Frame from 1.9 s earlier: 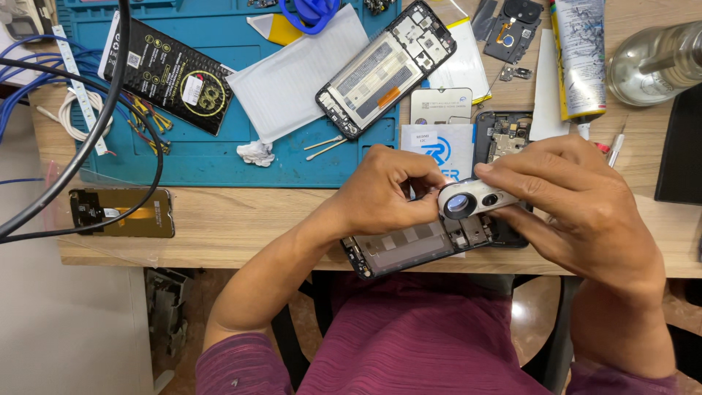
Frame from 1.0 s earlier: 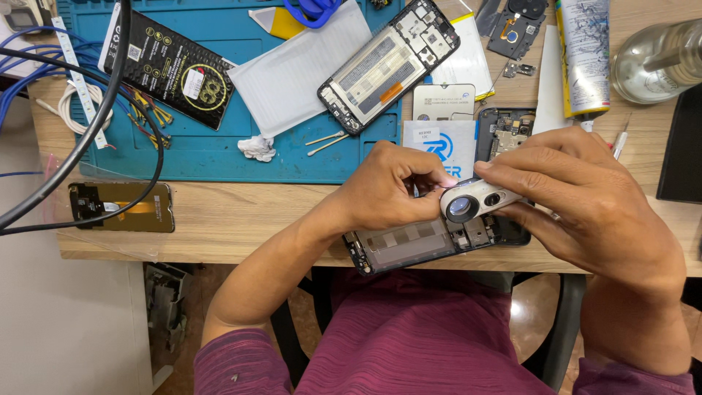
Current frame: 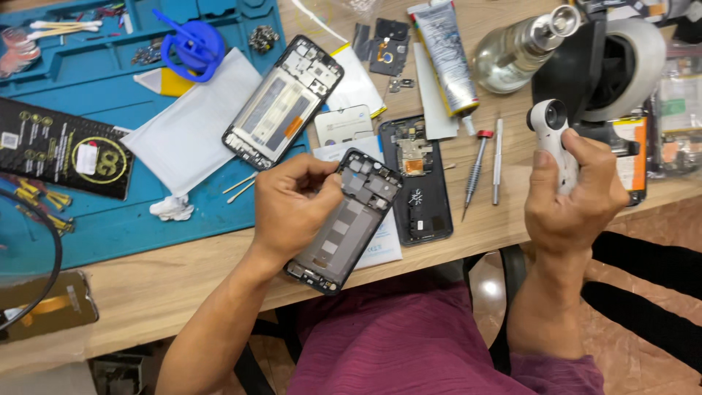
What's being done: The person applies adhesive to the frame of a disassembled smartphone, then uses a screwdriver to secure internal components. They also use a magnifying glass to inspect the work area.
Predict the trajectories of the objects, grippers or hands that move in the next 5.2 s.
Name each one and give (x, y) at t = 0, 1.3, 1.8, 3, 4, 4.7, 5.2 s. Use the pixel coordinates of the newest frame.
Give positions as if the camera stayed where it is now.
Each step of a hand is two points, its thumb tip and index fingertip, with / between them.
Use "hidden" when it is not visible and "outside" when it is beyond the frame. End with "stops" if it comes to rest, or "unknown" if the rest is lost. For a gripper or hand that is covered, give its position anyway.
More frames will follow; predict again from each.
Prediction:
white handheld magnifier: (557, 148) (518, 163) stops
silver screwdriver with red cap: (475, 173) (528, 187) (413, 204) (402, 214) (403, 217) stops
left hand: (337, 176)/(342, 170) (341, 183)/(345, 183) (345, 183)/(349, 184) (348, 183)/(350, 174) stops
right hand: (549, 147)/(570, 137) (514, 200)/(571, 141) (392, 210)/(404, 189) (378, 208)/(385, 204) (380, 212)/(384, 209) stops

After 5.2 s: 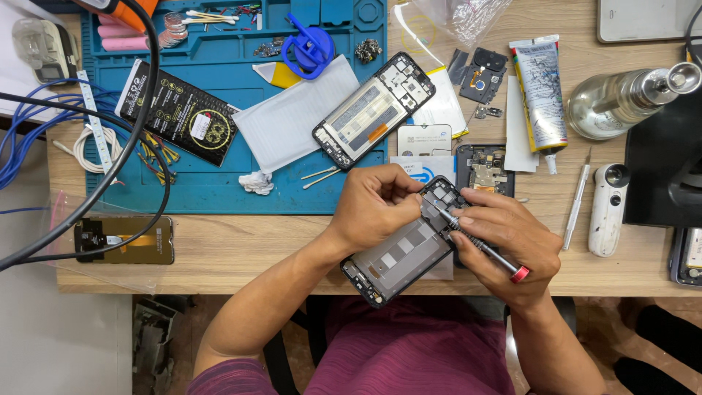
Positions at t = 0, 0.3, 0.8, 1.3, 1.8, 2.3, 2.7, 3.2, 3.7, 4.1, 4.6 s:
left hand: (421, 196)/(423, 188) (420, 195)/(422, 187) (420, 196)/(423, 188) (421, 196)/(424, 188) (420, 194)/(424, 186) (407, 193)/(425, 185) (416, 196)/(426, 186) (419, 194)/(425, 186) (417, 189)/(427, 186) (422, 195)/(426, 185) (422, 194)/(424, 186)

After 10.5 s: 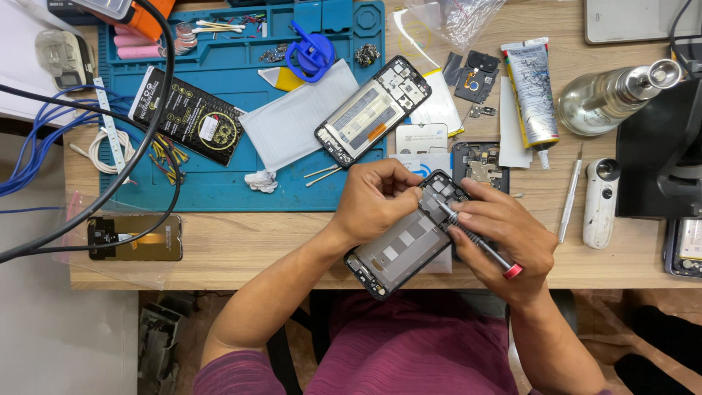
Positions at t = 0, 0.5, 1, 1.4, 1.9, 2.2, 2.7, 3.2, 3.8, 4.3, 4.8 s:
black phone midframe with gray plate: (407, 236) (408, 226) (408, 223) (403, 221) (403, 214) (407, 213) (414, 204) (429, 201) (405, 174) (407, 176) (410, 177)
silver screwdriver with red cap: (472, 234) (557, 227) (579, 244) (578, 216) (536, 261) stops
left hand: (420, 189)/(423, 180) (411, 179)/(413, 176) (410, 175)/(411, 168) (404, 171)/(406, 164) (398, 165)/(400, 158) (393, 166)/(396, 158) (397, 158)/(393, 151) (397, 164)/(413, 157) (386, 160)/(388, 139) (389, 163)/(393, 142) (394, 159)/(401, 139)
right hand: (450, 224)/(456, 220) (531, 210)/(555, 209) (548, 233)/(552, 234) (523, 227)/(533, 215) (525, 240)/(528, 228) (447, 235)/(474, 182) (437, 217)/(462, 161) (458, 209)/(472, 160) (514, 186)/(516, 174) (497, 198)/(499, 187) (501, 201)/(508, 185)

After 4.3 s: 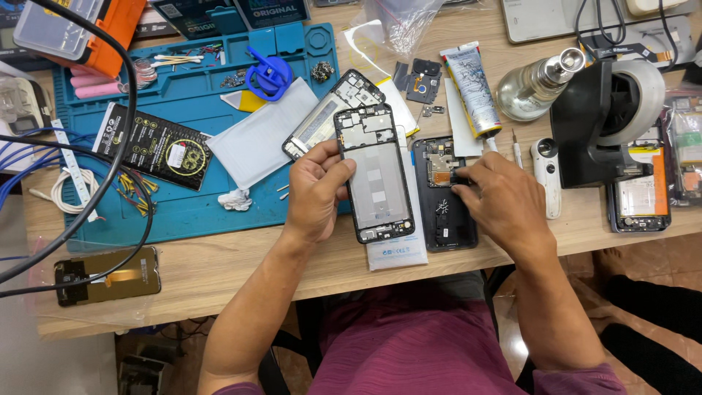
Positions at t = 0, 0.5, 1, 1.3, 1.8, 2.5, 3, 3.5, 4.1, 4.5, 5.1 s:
black phone midframe with gray plate: (374, 173) (376, 174) (385, 188) (390, 201) (391, 205) (391, 205) (392, 204) (393, 203) (385, 191) (377, 185) (386, 200)
silver screwdriver with red cap: (487, 219) (487, 219) (487, 219) (487, 219) (487, 219) (487, 219) (487, 219) (487, 219) (487, 219) (487, 219) (507, 196)
phone motherboard with copper shield: (441, 167) (447, 164) (463, 156) (427, 155) (418, 149) (403, 160) (402, 163) (403, 162) (456, 136) (457, 165) (445, 158)
left hand: (356, 164)/(357, 144) (360, 159)/(363, 141) (368, 169)/(370, 149) (378, 182)/(384, 162) (374, 186)/(382, 166) (376, 186)/(382, 166) (374, 186)/(383, 166) (377, 187)/(387, 165) (369, 173)/(368, 146) (359, 166)/(357, 143) (371, 175)/(374, 151)
right hand: (459, 186)/(459, 176) (463, 187)/(467, 173) (492, 161)/(490, 149) (461, 155)/(458, 139) (450, 143)/(450, 128) (437, 154)/(438, 137) (435, 155)/(434, 139) (436, 153)/(434, 141) (490, 131)/(491, 123) (480, 162)/(477, 152) (513, 195)/(500, 195)

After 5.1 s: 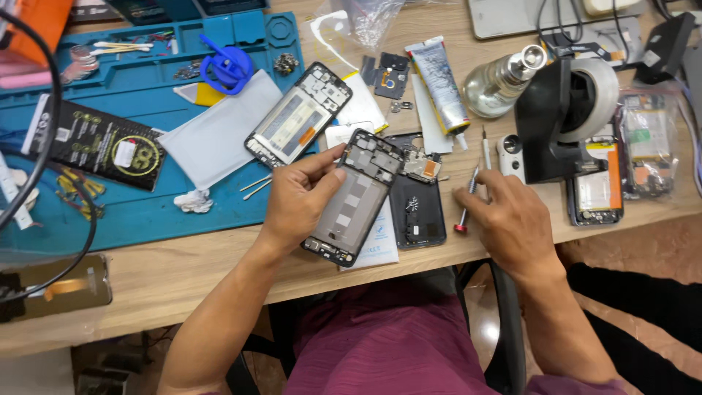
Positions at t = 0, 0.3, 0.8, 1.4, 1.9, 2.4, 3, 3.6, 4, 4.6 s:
black phone midframe with gray plate: (353, 199) (352, 203) (360, 214) (357, 212) (360, 211) (359, 213) (351, 218) (349, 220) stops
silver screwdriver with red cap: (468, 197) (454, 207) (425, 193) (394, 175) (395, 173) (396, 174) (386, 184) stops
left hand: (337, 173)/(340, 148) (344, 177)/(346, 149) (351, 184)/(357, 158) (354, 183)/(360, 156) (354, 183)/(360, 157) (352, 183)/(360, 156) (349, 175)/(356, 168) (348, 179)/(354, 174) stops
right hand: (477, 193)/(465, 192) (481, 200)/(463, 203) (415, 194)/(428, 183) (399, 184)/(412, 174) (397, 183)/(409, 173) (398, 183)/(407, 174) (390, 192)/(399, 183) stops

